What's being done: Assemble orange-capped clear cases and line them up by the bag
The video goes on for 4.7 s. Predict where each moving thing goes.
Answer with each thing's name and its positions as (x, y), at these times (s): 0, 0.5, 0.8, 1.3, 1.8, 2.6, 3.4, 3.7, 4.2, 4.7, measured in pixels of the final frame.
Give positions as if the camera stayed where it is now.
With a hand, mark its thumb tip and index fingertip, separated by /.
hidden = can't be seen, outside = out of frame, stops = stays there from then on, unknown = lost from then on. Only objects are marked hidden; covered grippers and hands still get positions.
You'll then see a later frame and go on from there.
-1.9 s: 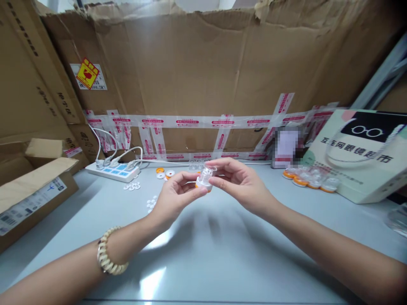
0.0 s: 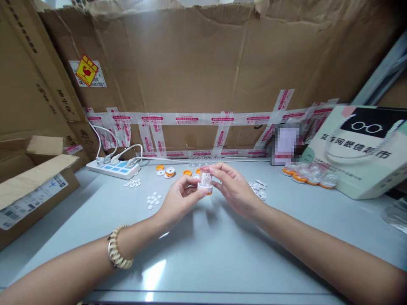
clear plastic dome cover: (205, 179) (200, 173) (196, 173) (214, 172) (292, 171) stops
white and orange round base assembly: (205, 186) (200, 181) (197, 180) (212, 179) (288, 176) stops
left hand: (209, 189)/(201, 184) (202, 183)/(197, 178) (199, 182)/(193, 179) (203, 196)/(202, 185) (204, 200)/(210, 193) (199, 210)/(207, 201) (124, 185)/(124, 186) (119, 181)/(122, 184) (191, 201)/(196, 206) (201, 207)/(209, 204)
right hand: (210, 169)/(208, 174) (218, 164)/(214, 165) (202, 183)/(203, 177) (207, 179)/(208, 175) (285, 178)/(290, 173) (286, 175)/(289, 167) (251, 169)/(245, 164) (240, 169)/(233, 165) (230, 183)/(225, 183) (216, 202)/(212, 203)

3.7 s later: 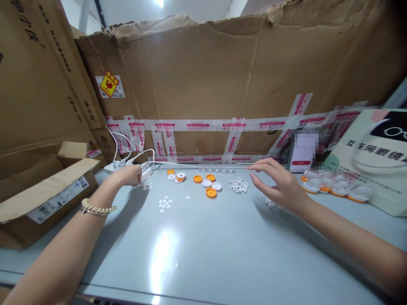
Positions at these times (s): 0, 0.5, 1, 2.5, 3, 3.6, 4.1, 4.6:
white round plastic disc: (172, 176) (172, 176) (172, 176) (215, 207) (215, 212) stops
left hand: (134, 183)/(136, 186) (203, 207)/(207, 212) (213, 214)/(221, 211) (207, 202)/(212, 209) (210, 210)/(213, 214) (189, 198)/(189, 196) (189, 197)/(190, 198) (186, 195)/(187, 199)
right hand: (254, 176)/(247, 172) (243, 190)/(238, 190) (229, 210)/(225, 210) (229, 208)/(225, 207) (228, 210)/(225, 209) (228, 210)/(225, 211) (218, 220)/(212, 206) (214, 217)/(211, 210)

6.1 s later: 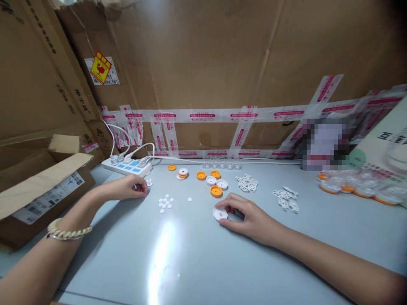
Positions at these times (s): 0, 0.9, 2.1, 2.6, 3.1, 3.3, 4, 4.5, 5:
small white plastic ring: hidden (180, 177) hidden (217, 210) (220, 212) (221, 212) (222, 210) (221, 211) hidden
left hand: (146, 196)/(146, 197) (175, 183)/(181, 178) (220, 209)/(220, 215) (213, 209)/(218, 212) (213, 215)/(222, 215) (215, 214)/(224, 214) (214, 214)/(224, 213) (215, 217)/(222, 215) (202, 199)/(209, 199)
right hand: (222, 220)/(217, 212) (221, 220)/(215, 210) (221, 217)/(217, 211) (221, 219)/(216, 206) (228, 217)/(224, 206) (227, 215)/(224, 211) (226, 217)/(219, 212) stops

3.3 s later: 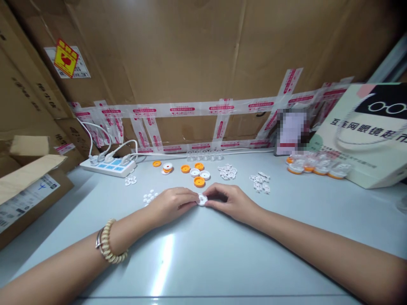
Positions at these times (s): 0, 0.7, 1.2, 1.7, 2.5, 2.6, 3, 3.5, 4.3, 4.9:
left hand: (194, 203)/(203, 202) (194, 203)/(203, 201) (194, 205)/(202, 203) (181, 190)/(189, 190) (156, 189)/(154, 190) (166, 189)/(164, 188) (174, 194)/(175, 194) (192, 199)/(196, 202) (193, 200)/(199, 200) (158, 193)/(159, 192)
right hand: (205, 203)/(203, 199) (205, 204)/(198, 201) (205, 204)/(198, 204) (205, 204)/(199, 202) (202, 208)/(198, 199) (202, 208)/(198, 200) (202, 207)/(196, 195) stops

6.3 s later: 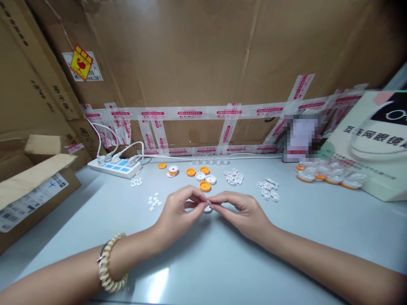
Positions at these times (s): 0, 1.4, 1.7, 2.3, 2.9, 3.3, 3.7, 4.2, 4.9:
orange round cap: (205, 186) (205, 186) (205, 186) (205, 186) (205, 186) (194, 194) (199, 201) (200, 201) (204, 202)
left hand: (207, 204)/(208, 205) (207, 210)/(206, 203) (206, 211)/(205, 203) (201, 197)/(198, 189) (211, 191)/(208, 187) (193, 197)/(199, 188) (202, 208)/(206, 195) (202, 209)/(208, 197) (203, 207)/(212, 202)
right hand: (212, 208)/(206, 205) (214, 207)/(208, 209) (215, 207)/(208, 210) (221, 194)/(214, 195) (225, 193)/(220, 195) (214, 211)/(210, 197) (212, 215)/(205, 203) (209, 215)/(203, 202) (208, 214)/(204, 203)

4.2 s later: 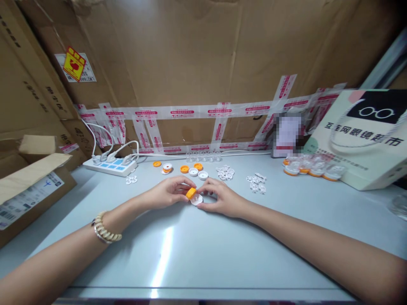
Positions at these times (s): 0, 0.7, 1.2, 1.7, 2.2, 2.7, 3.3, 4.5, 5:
white round plastic disc: (197, 200) (198, 200) (199, 202) (200, 201) (198, 203) (199, 201) (207, 182) (208, 188) (209, 188)
orange round cap: (191, 194) (195, 196) (197, 199) (198, 199) (197, 197) (196, 197) (203, 182) (204, 187) (204, 187)
left hand: (191, 201)/(198, 190) (193, 199)/(201, 194) (190, 198)/(205, 202) (191, 199)/(203, 200) (191, 200)/(205, 199) (195, 204)/(200, 200) (203, 191)/(204, 177) (206, 195)/(206, 181) (206, 195)/(206, 185)
right hand: (199, 207)/(194, 196) (199, 206)/(195, 196) (199, 207)/(199, 200) (198, 208)/(199, 198) (201, 207)/(199, 198) (203, 204)/(200, 199) (211, 181)/(205, 181) (210, 183)/(206, 184) (211, 183)/(207, 185)

